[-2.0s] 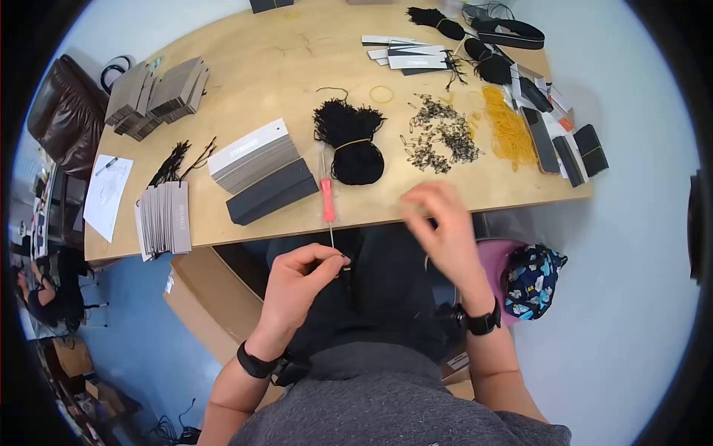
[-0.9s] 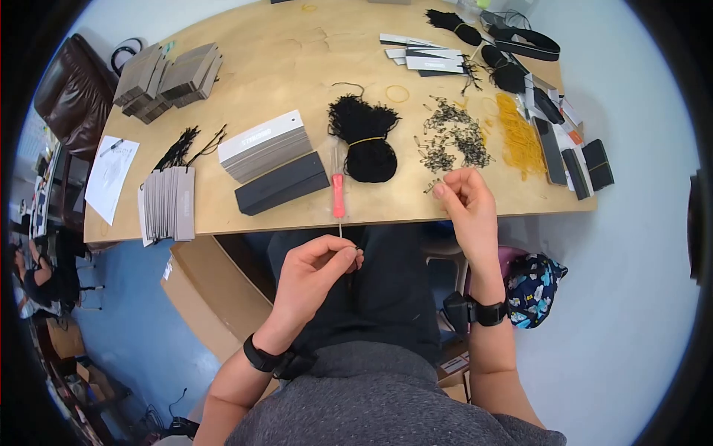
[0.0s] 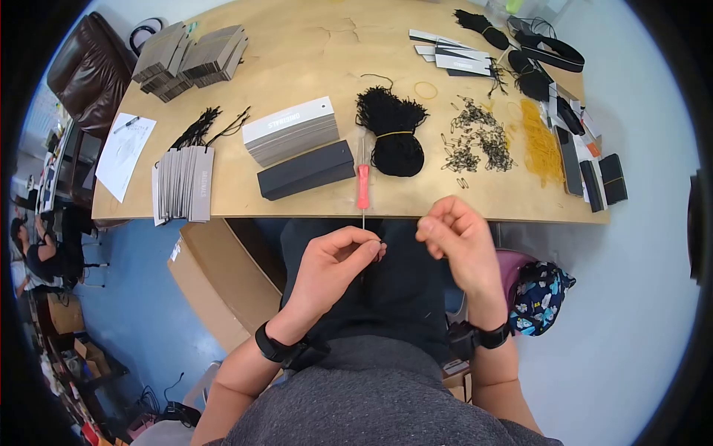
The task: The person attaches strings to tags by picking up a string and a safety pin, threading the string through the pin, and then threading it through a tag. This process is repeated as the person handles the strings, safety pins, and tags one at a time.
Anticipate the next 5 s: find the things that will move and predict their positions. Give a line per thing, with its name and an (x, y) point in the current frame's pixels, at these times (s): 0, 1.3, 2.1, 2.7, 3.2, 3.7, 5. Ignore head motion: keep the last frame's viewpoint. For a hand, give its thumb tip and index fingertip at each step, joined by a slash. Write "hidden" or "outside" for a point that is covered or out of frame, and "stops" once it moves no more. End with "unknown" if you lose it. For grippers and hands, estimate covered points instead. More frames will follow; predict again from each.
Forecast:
black string: (381, 244) (372, 243) (368, 244) (369, 248) (366, 257) (368, 247) (373, 247)
small safety pin: (419, 227) (378, 244) (371, 244) (371, 247) (366, 258) hidden hidden
left hand: (374, 245)/(381, 244) (367, 248)/(370, 242) (360, 248)/(365, 243) (362, 252)/(366, 248) (360, 253)/(364, 250) (358, 251)/(366, 247) (366, 256)/(369, 246)
right hand: (423, 219)/(427, 218) (384, 235)/(388, 236) (377, 239)/(383, 241) (376, 241)/(383, 243) (376, 257)/(378, 238) (385, 250)/(391, 245) (381, 259)/(388, 257)

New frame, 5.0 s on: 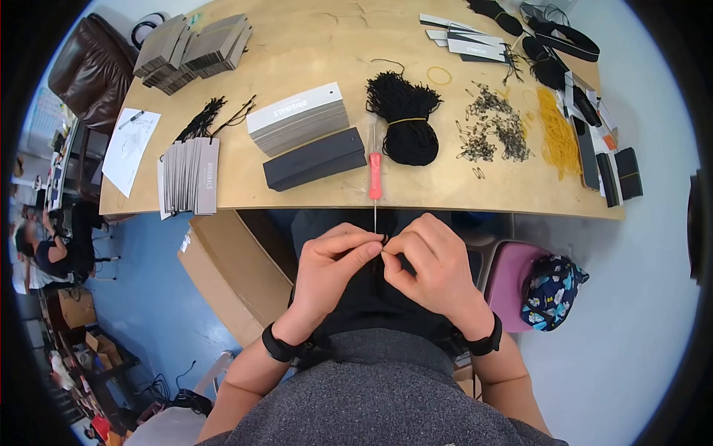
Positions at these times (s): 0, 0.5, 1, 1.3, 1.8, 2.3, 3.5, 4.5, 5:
grey printed tag: (293, 107) (293, 107) (293, 107) (293, 107) (293, 107) (293, 107) (293, 107) (302, 104) (313, 127)
black string: (384, 240) (381, 242) (379, 255) (376, 251) (374, 247) (375, 244) (379, 255) hidden hidden
small safety pin: hidden hidden hidden hidden hidden hidden (400, 259) (422, 246) (421, 255)
left hand: (377, 249)/(381, 239) (374, 243)/(377, 236) (368, 248)/(381, 247) (369, 253)/(378, 256) (367, 248)/(369, 246) (367, 250)/(374, 243) (353, 254)/(364, 230) (312, 105)/(305, 86) (323, 130)/(317, 98)
right hand: (393, 253)/(400, 251) (386, 254)/(396, 248) (389, 252)/(386, 239) (390, 263)/(390, 252) (387, 253)/(388, 246) (386, 245)/(389, 242) (404, 259)/(408, 205) (422, 248)/(425, 246) (421, 257)/(424, 256)

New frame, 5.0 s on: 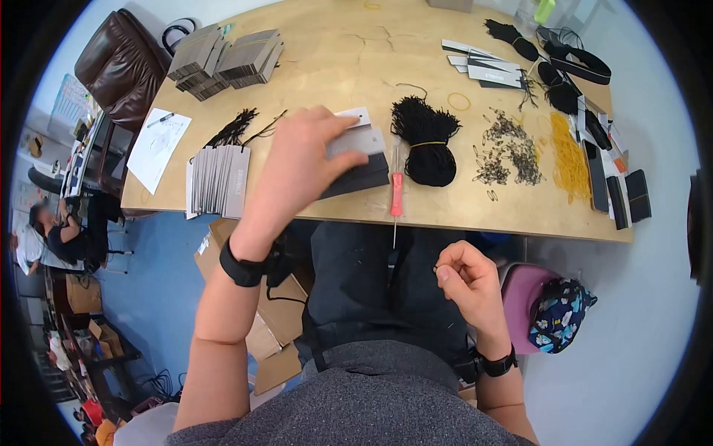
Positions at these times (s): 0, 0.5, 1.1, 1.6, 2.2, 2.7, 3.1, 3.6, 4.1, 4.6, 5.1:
grey printed tag: (343, 145) (344, 165) (373, 251) (376, 247) (377, 245) (376, 244) (377, 251) (378, 257) (369, 264) (373, 285) (369, 279)
black string: hidden hidden hidden hidden (409, 291) (409, 245) (406, 254) (407, 266) (387, 265) (389, 285) (387, 279)
small safety pin: (436, 269) (433, 271) (430, 273) (418, 280) (415, 283) (427, 244) (423, 258) (414, 274) hidden hidden hidden
left hand: (353, 149)/(348, 119) (356, 175)/(351, 149) (382, 263)/(383, 235) (390, 259)/(389, 247) (384, 244)/(391, 235) (386, 249)/(392, 236) (389, 255)/(392, 246) (388, 264)/(389, 256) (382, 267)/(386, 256) (384, 287)/(387, 278) (381, 281)/(386, 272)

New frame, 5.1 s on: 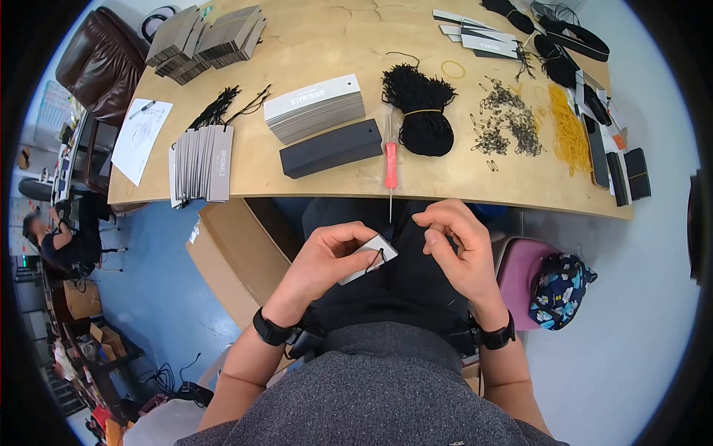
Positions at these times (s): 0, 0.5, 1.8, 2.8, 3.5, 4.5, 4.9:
grey printed tag: (365, 258) (367, 260) (364, 258) (208, 146) (222, 164) stops
black string: (384, 256) (391, 249) (404, 247) (216, 100) hidden (401, 207) (414, 239)
black string: hidden hidden hidden hidden hidden (401, 207) (414, 239)
left hand: (378, 259)/(383, 249) (376, 265)/(385, 251) (375, 261)/(382, 244) (201, 144)/(197, 114) (338, 225)/(352, 210) (404, 218)/(419, 220) (409, 248)/(421, 254)
right hand: (425, 235)/(419, 222) (401, 235)/(403, 238) (419, 249)/(417, 244) (427, 273)/(407, 262) (437, 151)/(441, 143) (443, 227)/(452, 208) (428, 227)/(426, 222)

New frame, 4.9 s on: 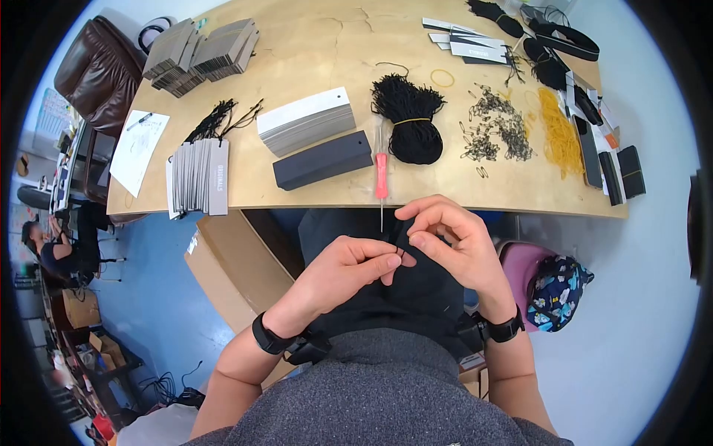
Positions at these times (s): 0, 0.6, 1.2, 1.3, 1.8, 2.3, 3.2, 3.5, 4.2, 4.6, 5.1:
black string: (403, 248) (394, 240) (388, 229) (387, 226) (386, 227) (391, 229) (391, 231) (391, 230) (378, 225) stops
black string: (403, 248) (394, 240) (388, 229) (387, 226) (386, 227) (391, 229) (391, 231) (391, 230) (378, 225) stops
small safety pin: (480, 172) (480, 172) (471, 186) (435, 222) (397, 228) (400, 228) (401, 230) (402, 232) (406, 225) (395, 222) (391, 223)
left hand: (398, 256)/(411, 261) (389, 239)/(391, 235) (381, 229)/(383, 225) (381, 225)/(383, 222) (373, 226)/(379, 223) (377, 231)/(382, 229) (377, 233)/(383, 229) (376, 232)/(383, 228) (374, 229)/(377, 222) stops
right hand: (416, 235)/(415, 230) (484, 187)/(489, 178) (472, 189)/(474, 191) (441, 212)/(436, 222) (405, 222)/(399, 236) (406, 222)/(398, 236) (407, 224)/(402, 239) (408, 226)/(404, 243) (410, 220)/(401, 234) (403, 216)/(392, 229) (399, 218)/(390, 234)

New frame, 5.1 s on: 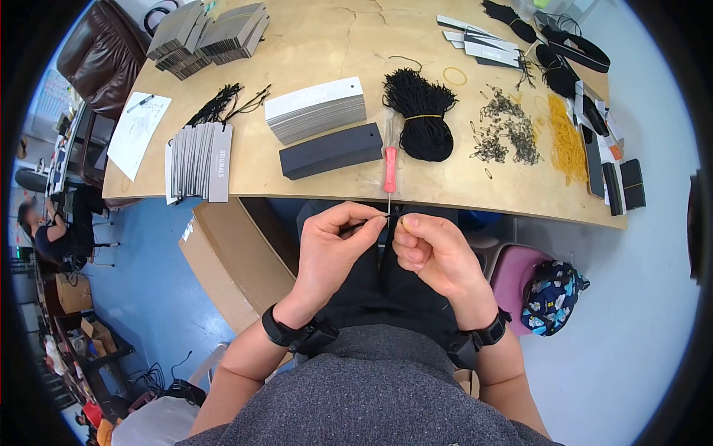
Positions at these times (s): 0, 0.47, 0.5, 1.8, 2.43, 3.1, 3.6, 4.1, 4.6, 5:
black string: (383, 219) (386, 219) (386, 219) (387, 231) (393, 236) (391, 246) (390, 233) (388, 233) (401, 238) (409, 232)
black string: (383, 219) (386, 219) (386, 219) (387, 231) (393, 236) (391, 246) (390, 233) (388, 233) (401, 238) (409, 232)
small safety pin: (400, 220) (390, 226) (389, 226) hidden hidden hidden hidden hidden (414, 236) (453, 230)
left hand: (380, 223)/(382, 214) (381, 223)/(384, 216) (380, 222)/(383, 216) (372, 233)/(381, 228) (385, 240)/(389, 230) (382, 237)/(393, 243) (383, 240)/(384, 234) (381, 237)/(386, 233) (386, 242)/(397, 234) (358, 239)/(367, 220)
right hand: (409, 215)/(399, 230) (395, 227)/(391, 238) (394, 229)/(393, 234) (411, 231)/(419, 227) (399, 243)/(406, 231) (403, 251)/(399, 233) (401, 241)/(404, 233) (398, 240)/(404, 236) (416, 242)/(425, 233) (457, 239)/(463, 230)

